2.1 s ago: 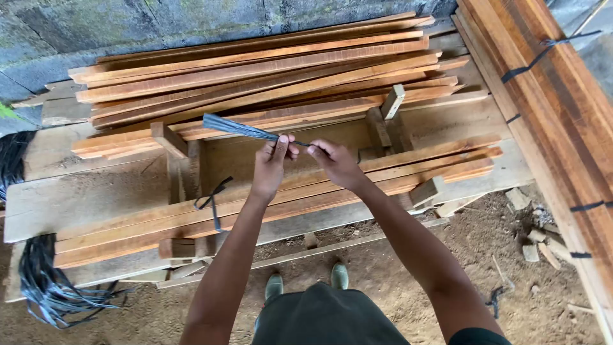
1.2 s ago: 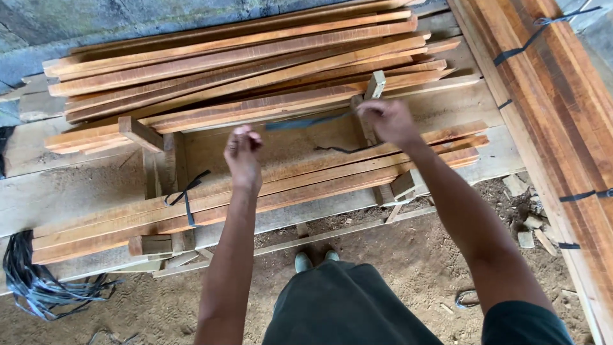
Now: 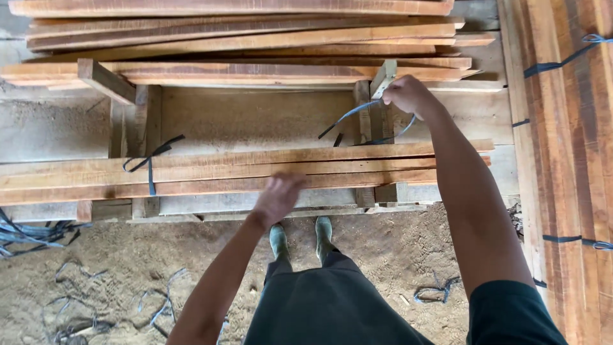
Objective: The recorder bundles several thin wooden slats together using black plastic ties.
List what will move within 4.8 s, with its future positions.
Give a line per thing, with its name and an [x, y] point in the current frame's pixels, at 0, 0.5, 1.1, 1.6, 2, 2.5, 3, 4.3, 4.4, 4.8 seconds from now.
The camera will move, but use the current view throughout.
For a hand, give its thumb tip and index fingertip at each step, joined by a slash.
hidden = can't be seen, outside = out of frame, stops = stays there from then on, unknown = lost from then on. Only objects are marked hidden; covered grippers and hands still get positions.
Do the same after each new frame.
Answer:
black plastic tie: [381, 102] [354, 117] [332, 145] [335, 149] [347, 147] [337, 202] [336, 206] [360, 178] [364, 169] [357, 169]
left hand: [294, 192]/[302, 183] [312, 206]/[316, 204] [310, 198]/[303, 197] [322, 198]/[323, 192] [327, 204]/[330, 201] [333, 218]/[334, 219] [333, 219]/[330, 222] [363, 223]/[369, 220] [365, 204]/[372, 197] [346, 149]/[361, 136]
right hand: [383, 99]/[385, 106] [354, 112]/[355, 117] [341, 136]/[342, 141] [344, 135]/[343, 139] [346, 140]/[348, 139] [354, 153]/[354, 156] [350, 197]/[356, 179] [353, 186]/[353, 184] [355, 180]/[354, 177] [369, 138]/[364, 129]

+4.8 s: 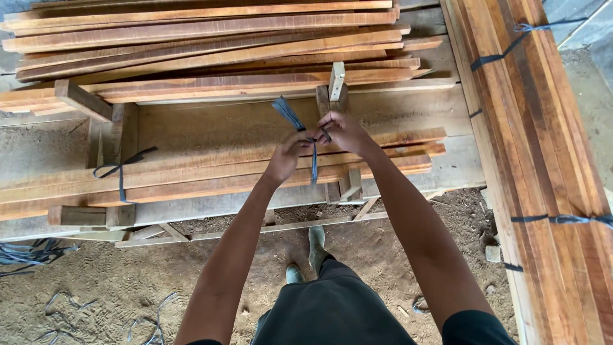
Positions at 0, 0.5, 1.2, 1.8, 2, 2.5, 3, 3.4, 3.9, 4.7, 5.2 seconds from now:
left hand: [300, 142]/[313, 129] [301, 128]/[306, 124] [305, 137]/[293, 133] [311, 138]/[304, 136] [311, 138]/[309, 136] [311, 135]/[309, 136] [313, 140]/[312, 139] [313, 137]/[311, 145] [309, 133]/[310, 148] [303, 123]/[308, 131] [313, 131]/[313, 128]
right hand: [325, 132]/[320, 124] [324, 117]/[323, 118] [322, 132]/[321, 133] [321, 130]/[318, 133] [317, 130]/[320, 133] [315, 132]/[317, 133] [321, 117]/[328, 127] [318, 128]/[320, 137] [318, 128]/[323, 127] [325, 109]/[325, 118] [318, 123]/[318, 121]

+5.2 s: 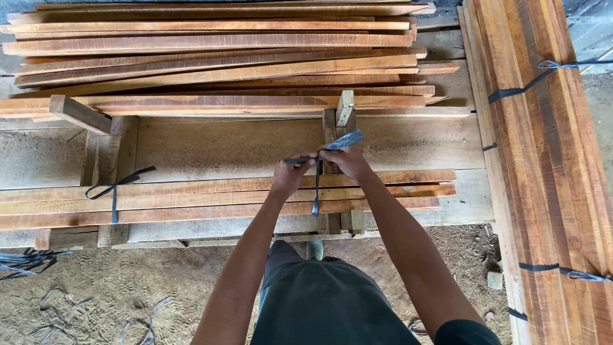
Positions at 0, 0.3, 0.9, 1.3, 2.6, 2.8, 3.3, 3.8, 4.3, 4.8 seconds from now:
left hand: [315, 161]/[314, 157] [314, 161]/[310, 167] [313, 165]/[311, 163] [311, 164]/[309, 168] [314, 169]/[309, 170] [316, 169]/[315, 170] [314, 192]/[314, 194] [305, 171]/[314, 186] [302, 179]/[309, 195] [304, 177]/[312, 190]
right hand: [319, 153]/[320, 148] [326, 148]/[325, 152] [318, 159]/[319, 154] [320, 150]/[325, 154] [317, 156]/[319, 160] [319, 156]/[321, 160] [319, 152]/[319, 159] [315, 134]/[316, 145] [291, 141]/[300, 152] [294, 147]/[299, 157]

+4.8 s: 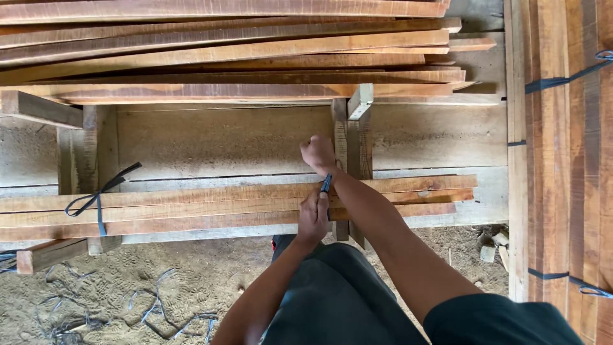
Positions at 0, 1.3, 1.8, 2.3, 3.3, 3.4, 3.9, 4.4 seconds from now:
black plastic tie: [327, 188] [324, 192] [323, 196] stops
left hand: [319, 191]/[327, 205] [318, 193]/[322, 210] [315, 195]/[324, 214] [314, 196]/[322, 211] [314, 197]/[318, 213] [315, 198]/[317, 214] [318, 193]/[323, 208] [314, 183]/[320, 203]

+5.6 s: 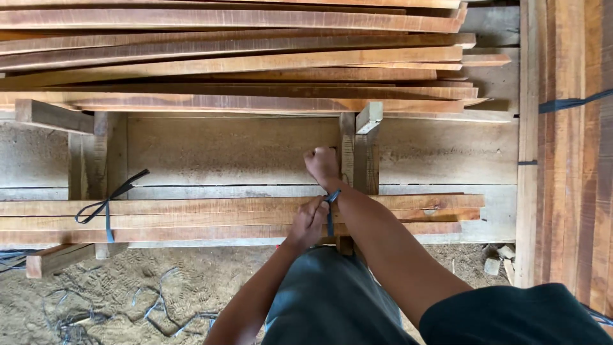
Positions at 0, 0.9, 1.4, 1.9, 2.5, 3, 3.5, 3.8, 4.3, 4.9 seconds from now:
left hand: [322, 199]/[328, 216] [310, 159]/[319, 167] [316, 166]/[326, 173] [320, 203]/[317, 203] [328, 184]/[327, 194] [335, 189]/[333, 193] [336, 199]/[330, 177] [338, 197]/[335, 190] [336, 193]/[331, 193] [333, 197]/[325, 190]
right hand: [310, 153]/[315, 163] [345, 202]/[346, 213] [338, 214]/[330, 207] [337, 218]/[329, 208] [341, 218]/[332, 209] [362, 202]/[362, 211] [342, 185]/[341, 198] [320, 166]/[316, 174] [337, 203]/[339, 189] [338, 200]/[335, 196]

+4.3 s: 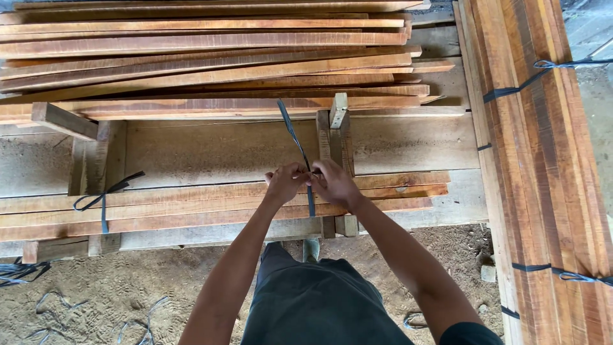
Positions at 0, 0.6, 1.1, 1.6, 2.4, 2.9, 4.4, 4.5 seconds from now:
left hand: [312, 174]/[308, 176] [310, 178]/[303, 174] [309, 183]/[291, 181] [306, 182]/[291, 182] [310, 185]/[303, 177] [305, 182]/[302, 182] [299, 186]/[294, 185] [298, 186]/[292, 186]
right hand: [311, 177]/[312, 164] [313, 177]/[310, 173] [313, 176]/[311, 175] [308, 178]/[308, 180] [304, 175]/[313, 185] [309, 175]/[311, 175] [297, 162]/[311, 162] [295, 160]/[308, 160]

